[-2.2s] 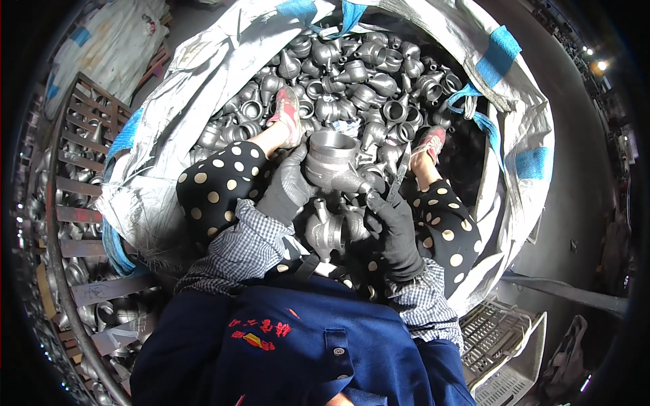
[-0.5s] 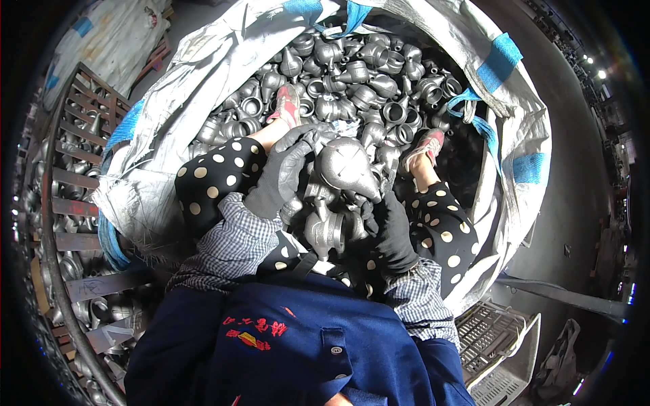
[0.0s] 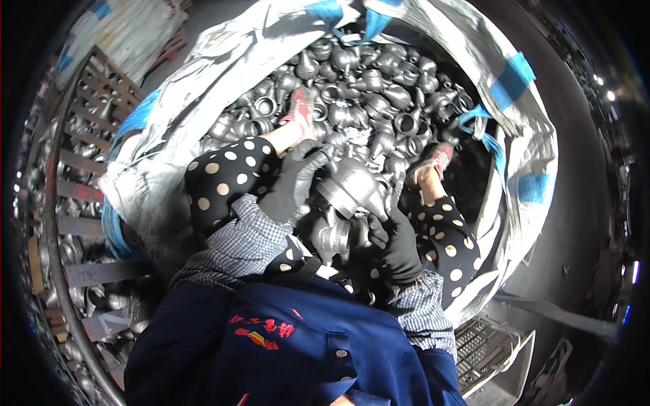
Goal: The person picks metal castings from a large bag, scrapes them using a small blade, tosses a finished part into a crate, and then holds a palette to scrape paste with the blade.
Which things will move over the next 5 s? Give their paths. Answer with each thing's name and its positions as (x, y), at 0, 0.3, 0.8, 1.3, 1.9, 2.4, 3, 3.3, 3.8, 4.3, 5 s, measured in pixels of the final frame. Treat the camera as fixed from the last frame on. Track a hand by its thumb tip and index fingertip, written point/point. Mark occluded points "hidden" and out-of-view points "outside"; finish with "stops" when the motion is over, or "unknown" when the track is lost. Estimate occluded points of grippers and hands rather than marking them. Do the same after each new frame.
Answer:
small metal scraping blade: (397, 191) (385, 203) (395, 193) (402, 184) hidden hidden (386, 182) (394, 203) (386, 205) (412, 194) (402, 194)
gray metal casting: (351, 187) (343, 191) (47, 148) hidden hidden hidden hidden hidden hidden hidden hidden
gray metal casting: hidden hidden hidden hidden hidden hidden (359, 168) (360, 188) (351, 190) (290, 196) hidden
left hand: (326, 155)/(330, 150) (321, 164)/(332, 149) (30, 156)/(38, 124) (183, 89)/(206, 78) (264, 113)/(282, 120) (273, 109)/(290, 124) (322, 139)/(341, 136) (332, 161)/(344, 152) (324, 152)/(341, 148) (290, 177)/(293, 166) (302, 205)/(302, 180)
right hand: (390, 203)/(372, 209) (391, 207)/(366, 203) (386, 203)/(369, 199) (393, 189)/(380, 189) (369, 99)/(372, 96) (395, 78)/(392, 76) (367, 200)/(361, 210) (372, 224)/(366, 224) (368, 225)/(360, 228) (397, 202)/(380, 210) (382, 208)/(370, 211)

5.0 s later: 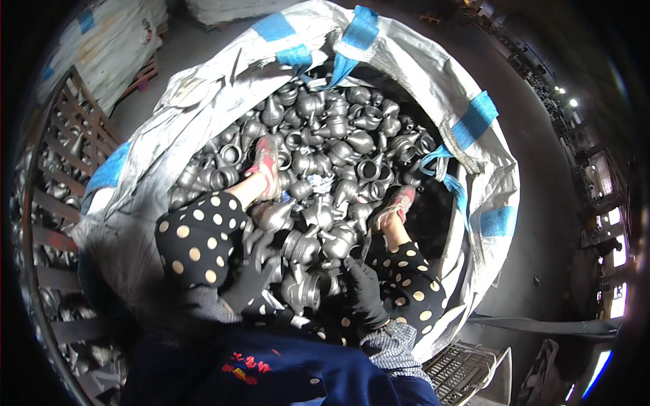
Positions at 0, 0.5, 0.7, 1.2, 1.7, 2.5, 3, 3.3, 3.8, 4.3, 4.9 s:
small metal scraping blade: (367, 245) (364, 214) hidden hidden hidden (386, 210) (397, 216) (396, 211) (390, 216) (384, 214) (361, 229)
gray metal casting: (370, 170) (370, 170) (370, 170) (376, 179) (358, 178) (341, 208) (345, 217) (346, 213) (338, 226) (336, 227) (323, 220)
left hand: (271, 259)/(269, 235) (283, 241)/(293, 222) (287, 247)/(294, 226) (282, 239)/(289, 218) (307, 221)/(308, 189) (300, 192)/(310, 193) (313, 200)/(324, 195) (306, 200)/(318, 187) (300, 202)/(312, 200) (301, 201)/(313, 203) (298, 195)/(315, 193)
right hand: (348, 259)/(336, 262) (352, 224)/(344, 229) (360, 185)/(357, 181) (374, 183)/(382, 181) (371, 192)/(368, 196) (374, 225)/(370, 215) (381, 226)/(373, 229) (381, 224)/(372, 232) (374, 232)/(368, 230) (375, 227)/(364, 232) (358, 237)/(348, 255)

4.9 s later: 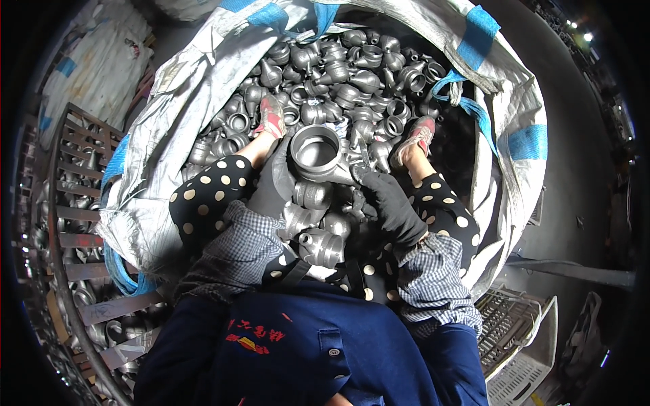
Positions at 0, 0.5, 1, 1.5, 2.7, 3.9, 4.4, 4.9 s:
small metal scraping blade: (365, 157) (370, 155) (393, 144) (430, 142) (416, 150) (397, 167) (406, 172) (405, 171)
gray metal casting: (318, 154) (317, 149) (316, 151) (326, 158) (264, 175) hidden hidden hidden
left hand: (293, 136)/(312, 132) (300, 139)/(328, 140) (294, 140)/(324, 136) (298, 141)/(333, 140) (235, 151)/(248, 144) (303, 118)/(308, 111) (320, 95)/(321, 88) (315, 67)/(320, 70)
right hand: (362, 167)/(356, 189) (369, 172)/(347, 182) (377, 165)/(361, 176) (391, 160)/(384, 152) (384, 169)/(378, 154) (379, 172)/(368, 171) (385, 181)/(374, 180) (382, 178)/(372, 180)

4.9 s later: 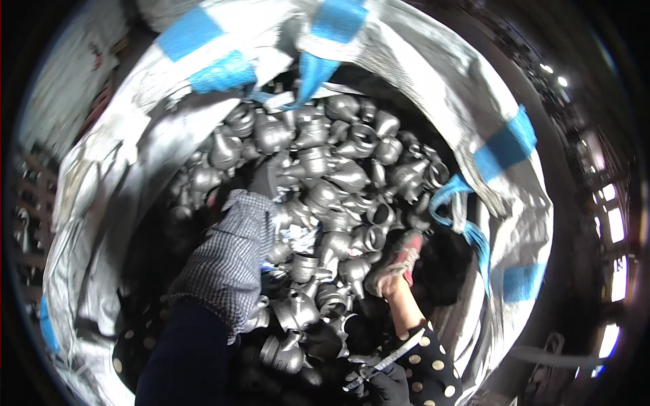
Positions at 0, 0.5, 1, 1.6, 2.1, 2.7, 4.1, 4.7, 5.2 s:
small metal scraping blade: (394, 356) (386, 348) (396, 323) (361, 342) (360, 347) (363, 339) (333, 330) (334, 347) (349, 369)
gray metal casting: (272, 135) (276, 186) (317, 371) (290, 371) (290, 372) (293, 369) (284, 345) (289, 370) (316, 379)
left hand: (275, 151)/(281, 150) (262, 207)/(280, 213) (262, 371)/(267, 350) (250, 365)/(256, 334) (245, 363)/(249, 333) (246, 363)/(253, 332) (230, 327)/(241, 321) (241, 381)/(241, 354) (282, 385)/(285, 374)
right hand: (368, 369)/(353, 360) (360, 364)/(346, 355) (379, 341)/(355, 333) (339, 361)/(330, 342) (338, 367)/(326, 350) (343, 361)/(328, 351) (321, 370)/(319, 344) (325, 381)/(310, 362) (345, 380)/(332, 381)

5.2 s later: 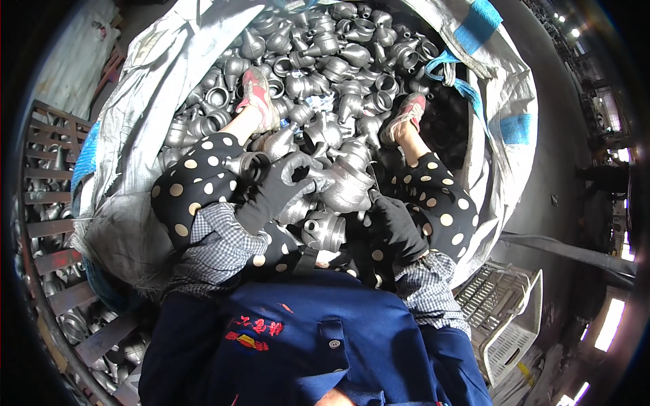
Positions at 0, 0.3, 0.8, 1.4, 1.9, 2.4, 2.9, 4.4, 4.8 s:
small metal scraping blade: (374, 181) (346, 149) (317, 154) (330, 138) (332, 144) (331, 150) (333, 149) (411, 140) (403, 136)
gray metal casting: (344, 185) (313, 152) (287, 147) (277, 160) (265, 174) (259, 171) (259, 171) hidden hidden
left hand: (313, 182)/(317, 168) (276, 143)/(280, 139) (274, 150)/(270, 133) (273, 124)/(279, 119) (269, 122)/(274, 115) (222, 97)/(215, 98) (225, 126)/(218, 121) (310, 158)/(311, 137) (317, 150)/(318, 123)
right hand: (372, 192)/(359, 199) (349, 169)/(341, 186) (321, 172)/(313, 173) (332, 162)/(323, 169) (333, 167)/(324, 167) (332, 172)/(322, 173) (334, 171)/(323, 169) (396, 149)/(378, 144) (391, 147)/(374, 149)

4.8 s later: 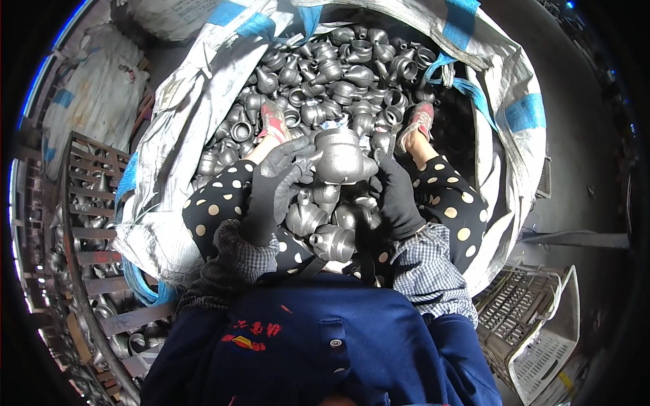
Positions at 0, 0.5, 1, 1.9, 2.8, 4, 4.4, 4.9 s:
small metal scraping blade: (392, 142) (389, 145) (387, 145) (375, 154) (354, 160) (366, 151) (362, 155) (390, 142)
gray metal casting: (340, 157) (340, 156) (326, 159) (323, 162) (309, 175) (320, 165) (322, 167) (309, 167)
left hand: (303, 164)/(306, 142) (304, 170)/(304, 136) (283, 161)/(292, 137) (285, 160)/(289, 131) (272, 153)/(283, 143) (273, 153)/(285, 155) (289, 170)/(301, 152) (306, 182)/(302, 156)
right hand: (382, 154)/(367, 158) (383, 157)/(365, 161) (375, 160)/(360, 170) (368, 169)/(353, 173) (353, 178)/(347, 195) (366, 169)/(351, 180) (364, 172)/(350, 193) (379, 156)/(363, 169)

